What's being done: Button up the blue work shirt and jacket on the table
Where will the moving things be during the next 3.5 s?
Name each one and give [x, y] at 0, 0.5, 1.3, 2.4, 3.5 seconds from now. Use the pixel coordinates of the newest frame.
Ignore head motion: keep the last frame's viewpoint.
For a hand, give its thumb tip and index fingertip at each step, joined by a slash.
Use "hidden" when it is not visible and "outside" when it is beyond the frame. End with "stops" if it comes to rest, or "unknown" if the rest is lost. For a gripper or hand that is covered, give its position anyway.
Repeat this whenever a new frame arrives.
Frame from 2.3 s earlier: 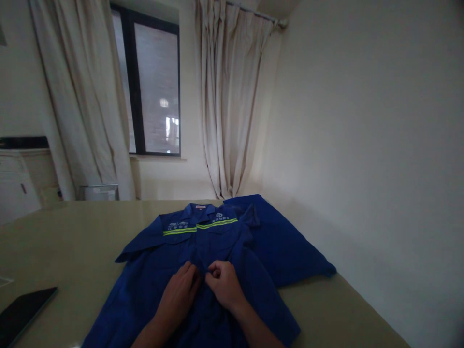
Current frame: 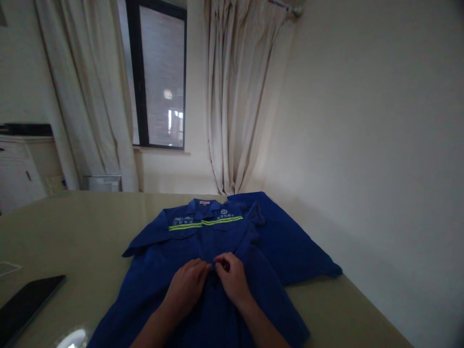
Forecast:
blue work shirt with yellow reflective stripes: [207, 268] [198, 286] [204, 285] [203, 288] [200, 305]
left hand: [205, 266]/[210, 269] [192, 304]/[199, 278] [200, 265]/[203, 267] [206, 262]/[207, 264] [191, 295]/[198, 270]
right hand: [216, 264]/[211, 263] [201, 271]/[209, 269] [209, 260]/[206, 262] [210, 266]/[206, 266] [205, 257]/[204, 252]

